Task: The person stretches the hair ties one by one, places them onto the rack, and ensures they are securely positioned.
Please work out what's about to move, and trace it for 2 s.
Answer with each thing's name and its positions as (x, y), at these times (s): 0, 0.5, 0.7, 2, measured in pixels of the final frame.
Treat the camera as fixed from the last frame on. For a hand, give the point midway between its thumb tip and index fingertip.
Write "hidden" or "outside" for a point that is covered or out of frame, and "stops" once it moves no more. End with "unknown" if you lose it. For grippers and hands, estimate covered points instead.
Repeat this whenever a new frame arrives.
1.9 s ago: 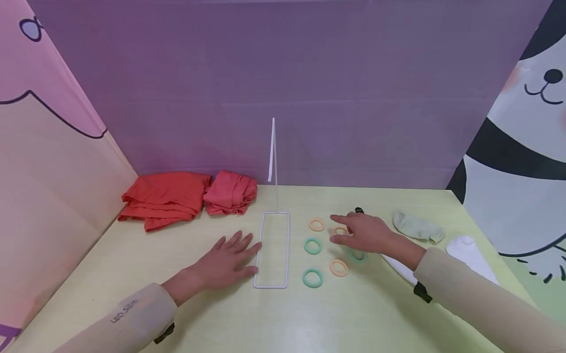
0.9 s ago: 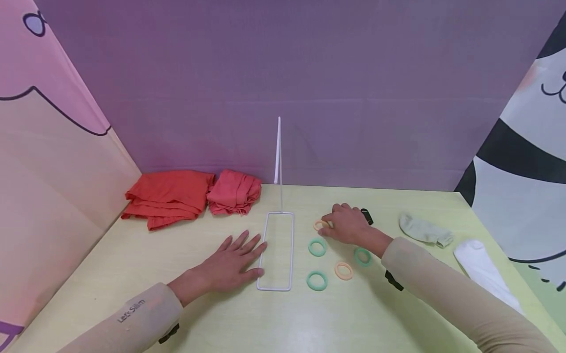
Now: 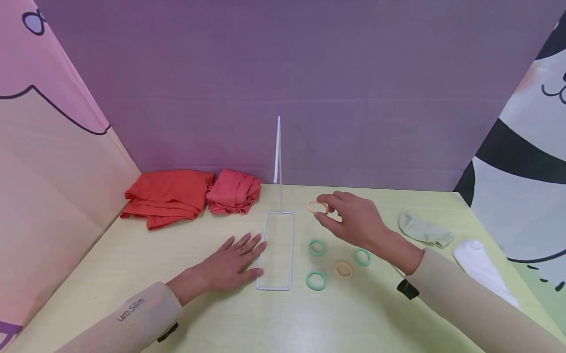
orange hair tie: (317, 207) (301, 207) (284, 193) (280, 135)
right hand: (308, 210) (292, 207) (278, 195) (277, 138)

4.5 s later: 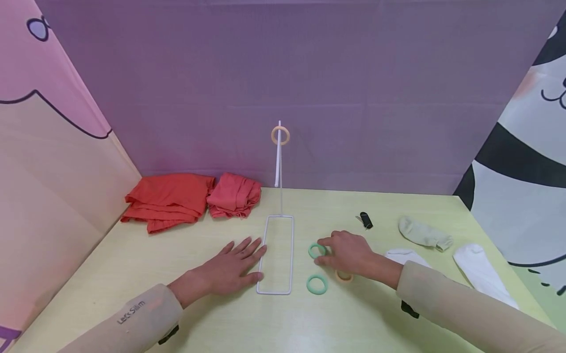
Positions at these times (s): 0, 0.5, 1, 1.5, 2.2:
green hair tie: (317, 251) (316, 244) (305, 211) (280, 181) (283, 144)
right hand: (308, 252) (307, 244) (296, 212) (275, 181) (277, 144)

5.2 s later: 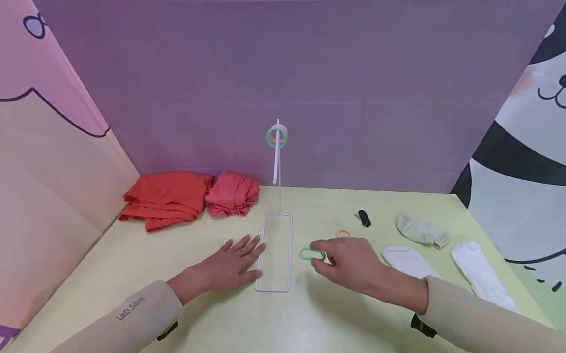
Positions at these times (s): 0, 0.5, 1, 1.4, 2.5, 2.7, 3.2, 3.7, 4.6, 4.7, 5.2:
green hair tie: (312, 255) (297, 200) (277, 175) (280, 156) (277, 140) stops
orange hair tie: hidden (341, 273) (341, 273) (341, 273) (341, 273) (341, 273) (341, 273) (342, 272) (334, 250) (331, 237) (292, 202)
right hand: (305, 255) (289, 201) (274, 173) (275, 156) (281, 151) (299, 184) (332, 266) (331, 273) (325, 248) (322, 236) (287, 199)

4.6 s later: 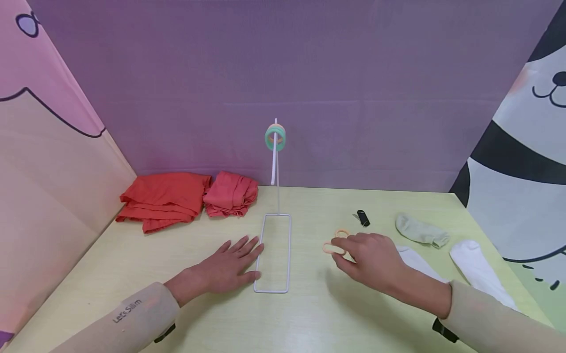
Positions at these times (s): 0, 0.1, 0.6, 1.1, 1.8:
orange hair tie: (333, 249) (331, 236) (292, 199) (276, 173) (277, 141)
right hand: (324, 248) (321, 235) (286, 198) (271, 173) (275, 146)

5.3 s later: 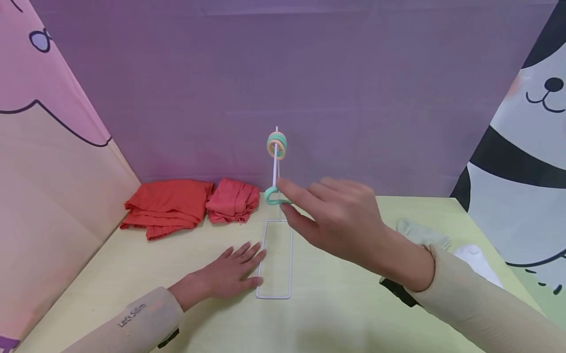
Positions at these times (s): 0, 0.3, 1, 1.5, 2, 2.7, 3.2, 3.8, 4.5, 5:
green hair tie: (280, 196) (279, 183) (279, 153) (282, 150) (277, 152) stops
orange hair tie: (344, 240) (344, 240) (344, 240) (344, 240) (344, 240) (344, 240) (343, 239) (337, 230) (285, 197) (279, 168)
right hand: (274, 196) (273, 183) (274, 155) (277, 152) (299, 182) (334, 239) (331, 240) (325, 231) (278, 201) (272, 170)

